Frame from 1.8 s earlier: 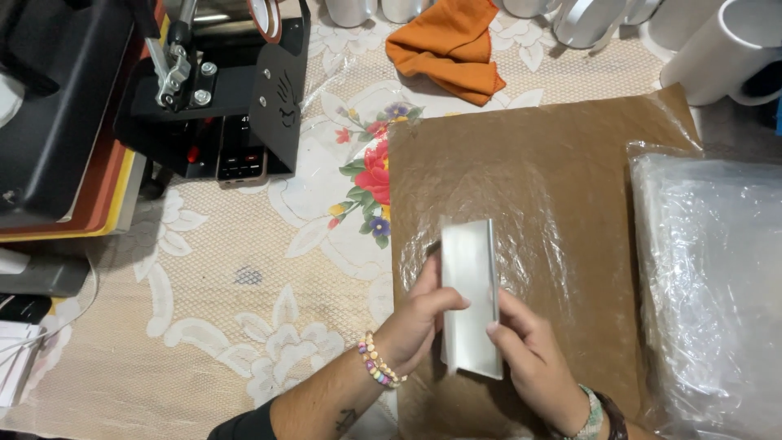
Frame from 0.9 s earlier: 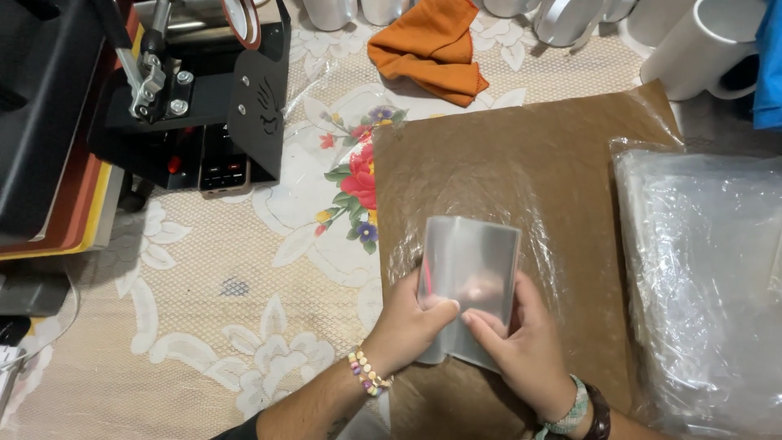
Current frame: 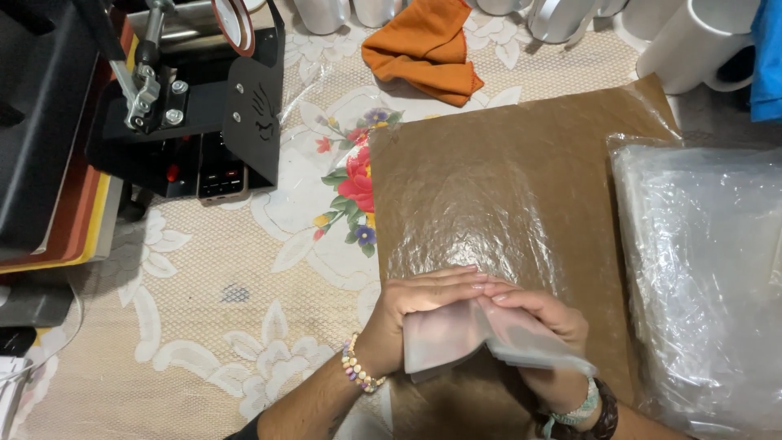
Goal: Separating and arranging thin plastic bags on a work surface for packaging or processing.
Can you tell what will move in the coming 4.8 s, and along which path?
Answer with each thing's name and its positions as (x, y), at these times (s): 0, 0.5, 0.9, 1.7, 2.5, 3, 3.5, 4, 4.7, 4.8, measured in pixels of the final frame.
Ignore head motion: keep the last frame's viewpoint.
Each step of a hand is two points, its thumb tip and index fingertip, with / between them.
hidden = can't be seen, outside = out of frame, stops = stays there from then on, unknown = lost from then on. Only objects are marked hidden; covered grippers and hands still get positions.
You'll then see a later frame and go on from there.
folded stack of small clear plastic bags: (483, 336) (488, 318) (442, 281) (454, 287) (473, 352) (439, 314) stops
left hand: (467, 315)/(483, 292) (462, 309)/(477, 285) (437, 278)/(443, 253) (438, 272)/(446, 253) (473, 352)/(476, 348) (449, 339)/(457, 310) (451, 353)/(456, 312) (433, 319)/(441, 309) (439, 337)/(430, 330) (440, 342)/(431, 339)
right hand: (506, 325)/(498, 302) (510, 314)/(500, 299) (490, 289)/(497, 247) (486, 291)/(500, 242) (471, 300)/(405, 256) (485, 281)/(469, 253) (484, 367)/(488, 307) (491, 354)/(500, 342) (496, 329)/(499, 303) (496, 335)/(488, 316)

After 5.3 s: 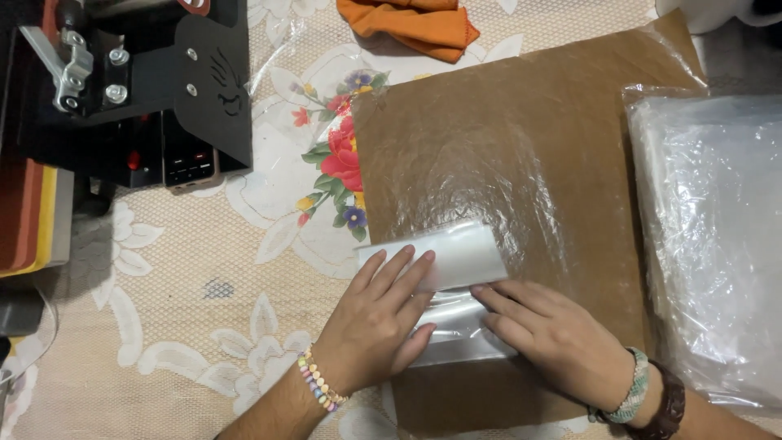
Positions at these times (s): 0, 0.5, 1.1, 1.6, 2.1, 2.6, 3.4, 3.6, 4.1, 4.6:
folded stack of small clear plastic bags: (437, 296) (438, 299) (438, 297) (437, 295) (438, 294) (434, 298) (435, 271) (435, 270) (430, 270) (426, 273)
left hand: (435, 326)/(430, 295) (401, 282)/(409, 282) (380, 275)/(401, 281) (446, 315)/(457, 283) (440, 331)/(465, 290) (443, 327)/(466, 293) (446, 328)/(458, 279) (448, 328)/(451, 275) (457, 352)/(450, 284) (448, 337)/(430, 265)
right hand: (498, 331)/(487, 319) (501, 336)/(489, 325) (500, 335)/(494, 328) (504, 327)/(506, 332) (505, 331)/(499, 334) (522, 329)/(493, 298) (441, 219)/(465, 204) (440, 218)/(462, 207) (419, 211)/(442, 206) (429, 220)/(459, 196)

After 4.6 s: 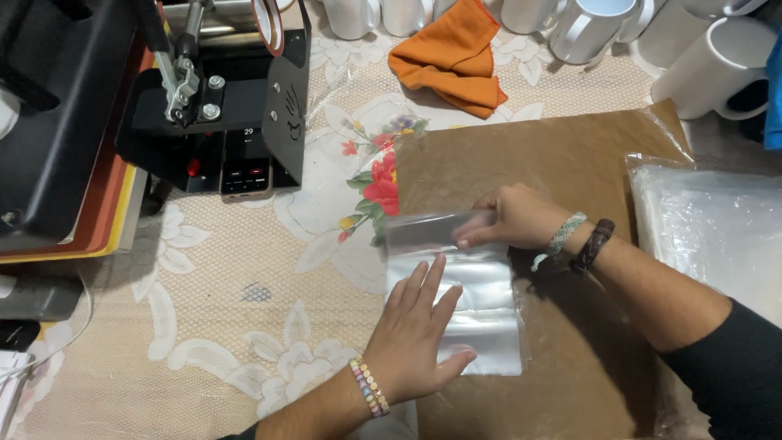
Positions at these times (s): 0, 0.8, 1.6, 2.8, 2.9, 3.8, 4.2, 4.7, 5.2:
left hand: (472, 355)/(458, 287) (474, 366)/(448, 268) (454, 333)/(455, 317) (479, 369)/(481, 319) (479, 355)/(481, 322) (468, 348)/(481, 324) (478, 347)/(462, 343) (472, 352)/(460, 343) (475, 360)/(480, 340)
right hand: (459, 247)/(486, 230) (465, 254)/(458, 217) (478, 271)/(474, 262) (532, 342)/(501, 322) (531, 333)/(506, 321) (494, 306)/(479, 261) (477, 300)/(465, 259) (464, 279)/(474, 260) (463, 226)/(472, 212)

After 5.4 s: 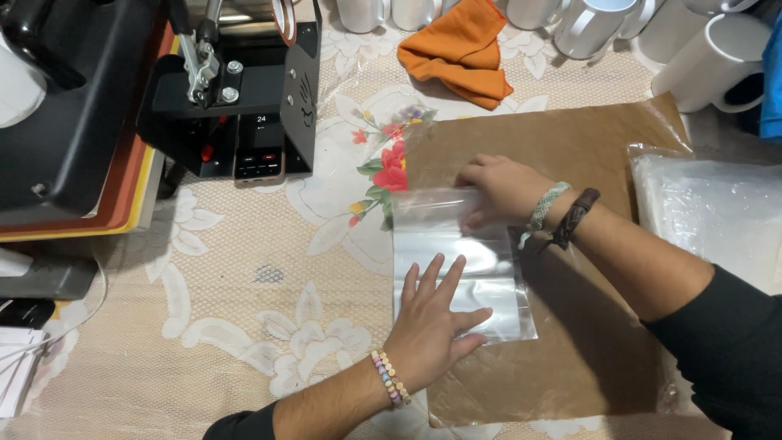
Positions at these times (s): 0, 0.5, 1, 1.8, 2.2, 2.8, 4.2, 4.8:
folded stack of small clear plastic bags: (461, 265) (460, 265) (448, 250) (484, 295) (473, 292) (475, 296) (472, 286) (478, 286)
left hand: (485, 339)/(489, 319) (485, 339)/(491, 315) (497, 341)/(488, 289) (416, 271)/(420, 242) (393, 267)/(398, 246) (505, 334)/(517, 259) (502, 359)/(531, 276) (504, 359)/(501, 312)
right hand: (466, 229)/(457, 184) (454, 236)/(454, 194) (454, 218)/(480, 206) (526, 332)/(514, 319) (508, 313)/(511, 315) (531, 335)/(500, 310) (531, 343)/(532, 309) (509, 364)/(504, 353)

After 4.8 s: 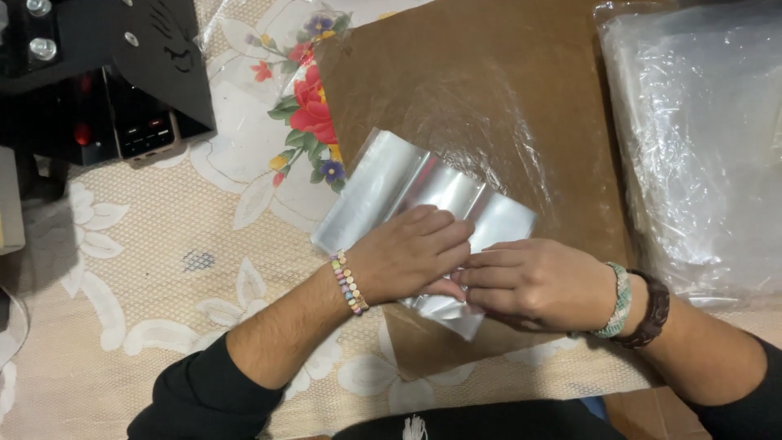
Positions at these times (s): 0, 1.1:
left hand: (468, 304)/(460, 252) (420, 268)/(407, 264)
right hand: (470, 312)/(465, 300) (484, 333)/(453, 306)

